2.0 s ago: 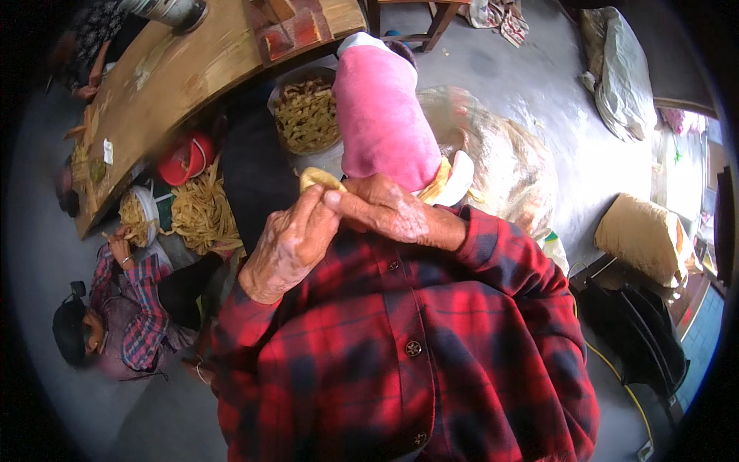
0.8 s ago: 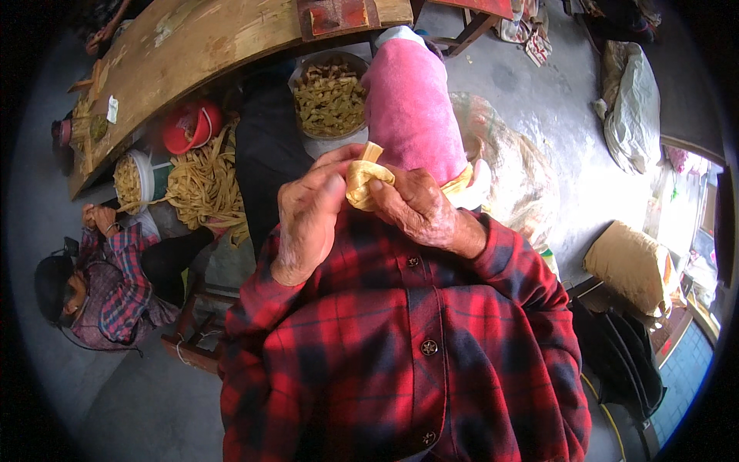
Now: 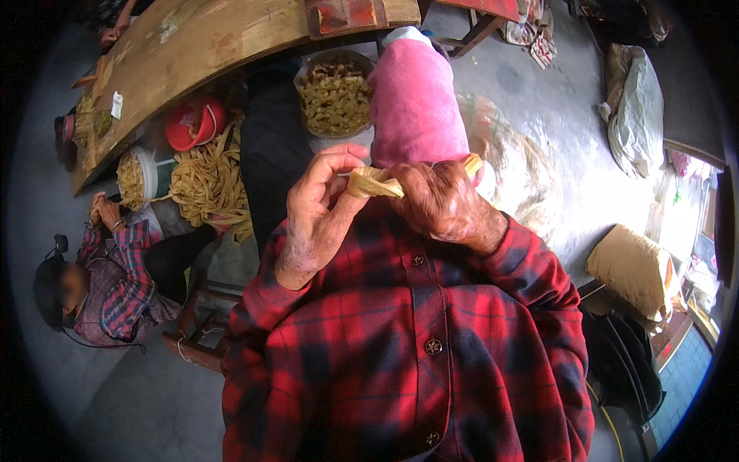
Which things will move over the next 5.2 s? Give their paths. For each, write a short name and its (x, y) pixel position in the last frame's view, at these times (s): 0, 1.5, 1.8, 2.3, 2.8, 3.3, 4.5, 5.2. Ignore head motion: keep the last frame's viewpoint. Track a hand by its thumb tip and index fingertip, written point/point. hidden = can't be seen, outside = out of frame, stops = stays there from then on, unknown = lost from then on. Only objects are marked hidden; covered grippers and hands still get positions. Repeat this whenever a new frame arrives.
long yellow tofu skin strip: (376, 182) (414, 213) (390, 226) (369, 181) (336, 25) outside (386, 178) (363, 208)
left hand: (366, 183)/(371, 163) (385, 229)/(383, 222) (347, 243)/(350, 241) (334, 196)/(321, 199) (302, 31)/(302, 34) outside/(323, 5) (337, 173)/(336, 136) (349, 223)/(345, 200)
right hand: (391, 194)/(400, 181) (442, 221)/(438, 212) (434, 229)/(433, 221) (414, 184)/(419, 178) (373, 24)/(380, 28) outside/(394, 7) (423, 194)/(417, 184) (389, 218)/(382, 208)

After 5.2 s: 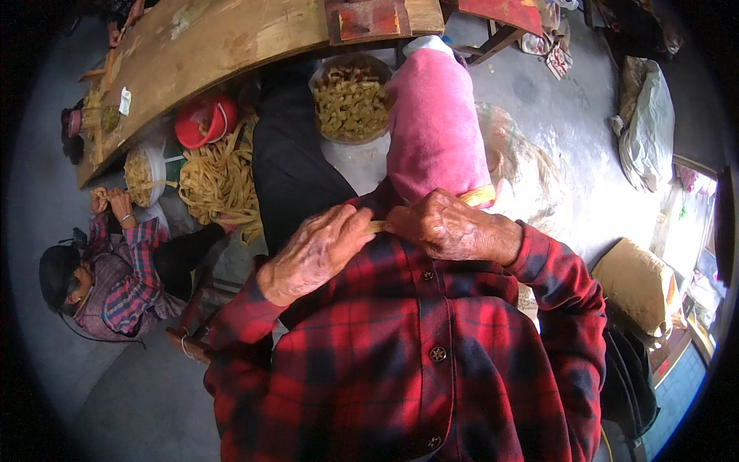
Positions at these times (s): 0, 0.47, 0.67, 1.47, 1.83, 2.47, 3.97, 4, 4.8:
long yellow tofu skin strip: (380, 226) (326, 209) (326, 167) (403, 164) (383, 189) (384, 206) (412, 237) (413, 235) (424, 238)
left hand: (365, 240)/(363, 217) (234, 220)/(253, 245) (310, 218)/(335, 192) (375, 203)/(368, 191) (362, 191)/(364, 159) (368, 213)/(391, 185) (386, 254)/(382, 250) (389, 253)/(388, 238) (397, 252)/(393, 244)
right hand: (405, 237)/(399, 227) (379, 222)/(396, 217) (368, 207)/(370, 199) (407, 187)/(407, 201) (394, 218)/(392, 213) (390, 232)/(392, 224) (452, 252)/(450, 240) (451, 249)/(450, 238) (464, 244)/(459, 239)

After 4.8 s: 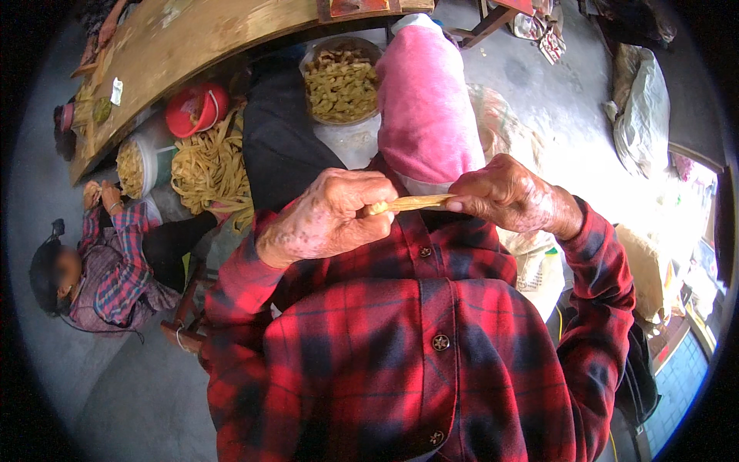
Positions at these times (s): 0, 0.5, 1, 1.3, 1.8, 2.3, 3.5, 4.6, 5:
long yellow tofu skin strip: (416, 203) (393, 181) (349, 12) outside outside (430, 71) (389, 180) (403, 121) (403, 136)
left hand: (388, 218)/(384, 210) (357, 188)/(338, 200) (315, 12)/(316, 24) outside outside (307, 82)/(307, 59) (379, 202)/(379, 180) (383, 174)/(398, 154) (359, 175)/(336, 139)
right hand: (458, 208)/(453, 205) (432, 194)/(430, 182) (385, 15)/(390, 20) outside outside (451, 92)/(441, 78) (399, 194)/(401, 189) (400, 161)/(398, 170) (401, 183)/(404, 173)

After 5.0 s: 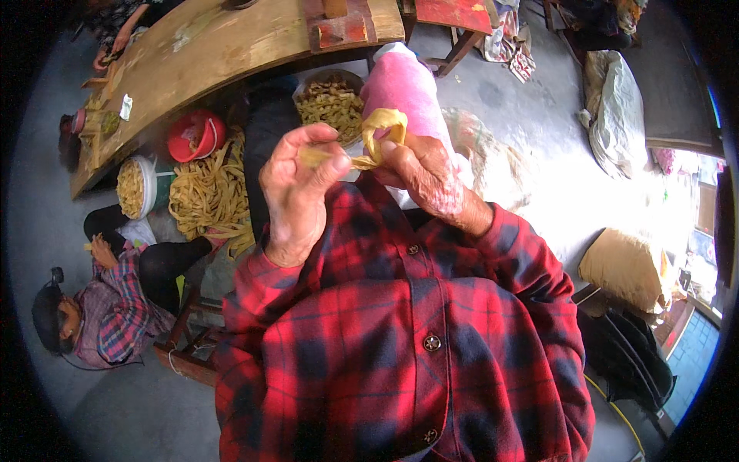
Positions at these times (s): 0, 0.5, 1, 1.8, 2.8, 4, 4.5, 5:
long yellow tofu skin strip: (379, 129) (369, 153) (369, 170) (386, 192) (408, 191) (373, 195) (355, 214) (365, 196)
left hand: (345, 159)/(327, 132) (352, 155)/(357, 140) (354, 174)/(373, 156) (379, 196)/(385, 206) (399, 198)/(407, 184) (355, 213)/(355, 187) (321, 236)/(317, 223) (318, 215)/(336, 216)
right hand: (381, 171)/(382, 163) (374, 174)/(375, 176) (375, 192)/(379, 193) (405, 207)/(416, 180) (434, 196)/(436, 194) (412, 198)/(423, 203) (403, 220)/(404, 213) (419, 193)/(422, 191)

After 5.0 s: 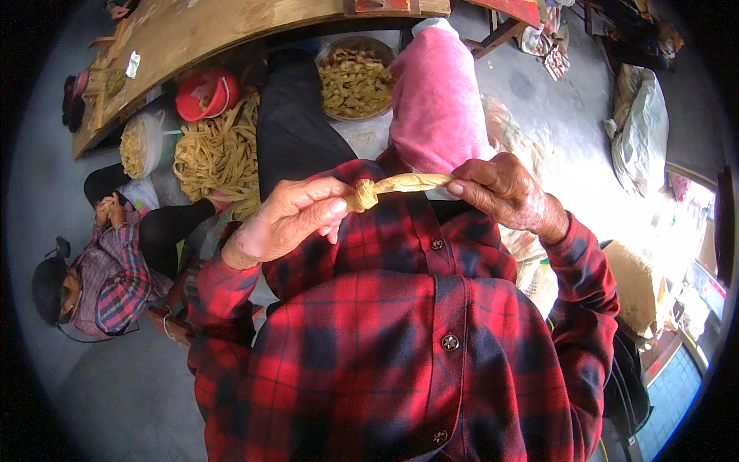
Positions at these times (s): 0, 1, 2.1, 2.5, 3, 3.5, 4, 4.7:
long yellow tofu skin strip: (395, 185) (396, 145) (411, 182) (364, 112) (410, 132) (429, 131) (411, 148) (404, 158)
left hand: (340, 202)/(359, 203) (374, 198)/(381, 179) (381, 190)/(368, 186) (322, 126)/(355, 135) (397, 167)/(413, 142) (400, 165)/(398, 151) (390, 146)/(392, 130) (391, 157)/(384, 132)
right hand: (455, 191)/(457, 188) (451, 148)/(436, 153) (447, 188)/(445, 202) (400, 145)/(401, 147) (415, 161)/(402, 164) (417, 169)/(421, 150) (412, 165)/(406, 169) (413, 170)/(394, 166)

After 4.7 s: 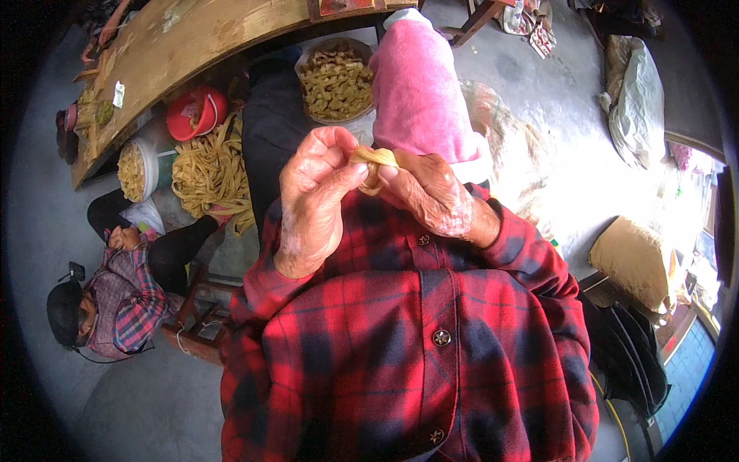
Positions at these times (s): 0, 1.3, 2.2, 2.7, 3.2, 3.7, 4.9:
long yellow tofu skin strip: (375, 162) (385, 215) (405, 219) (337, 29) outside (388, 12) (351, 44)
left hand: (361, 163)/(353, 138) (360, 236)/(347, 237) (382, 229)/(371, 223) (312, 35)/(312, 35) outside (322, 40)/(319, 43) (333, 49)/(342, 49)
right hand: (384, 173)/(368, 170) (424, 226)/(424, 202) (432, 222)/(435, 219) (367, 31)/(368, 29) outside (396, 10)/(406, 22) (365, 45)/(364, 41)

